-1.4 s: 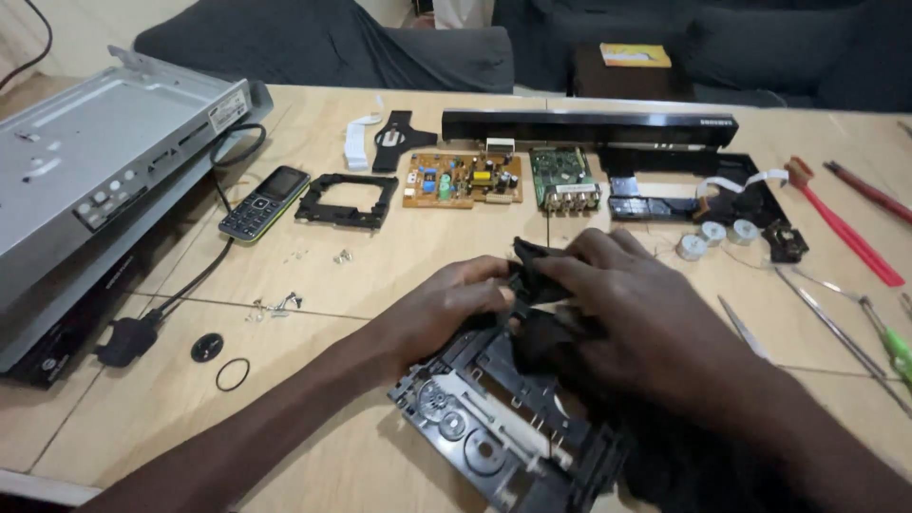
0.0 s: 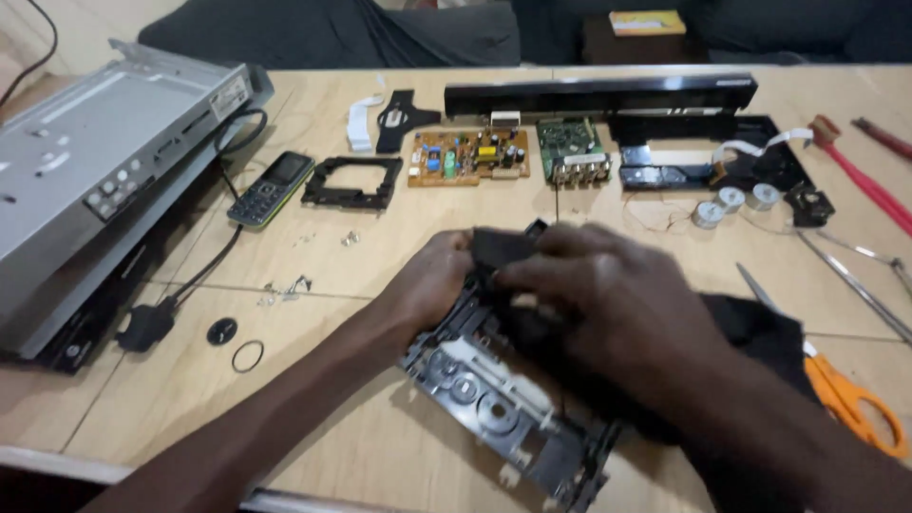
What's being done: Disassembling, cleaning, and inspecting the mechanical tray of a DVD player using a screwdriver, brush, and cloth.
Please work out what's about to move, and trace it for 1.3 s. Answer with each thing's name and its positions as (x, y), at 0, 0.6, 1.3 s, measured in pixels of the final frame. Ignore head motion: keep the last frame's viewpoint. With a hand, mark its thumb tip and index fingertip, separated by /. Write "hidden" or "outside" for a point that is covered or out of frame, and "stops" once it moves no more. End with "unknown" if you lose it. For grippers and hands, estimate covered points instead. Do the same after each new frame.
left hand: (479, 258)/(512, 249) (495, 265)/(535, 249) (495, 266)/(529, 247)
right hand: (528, 329)/(497, 287) (509, 375)/(456, 339) (532, 379)/(443, 338)

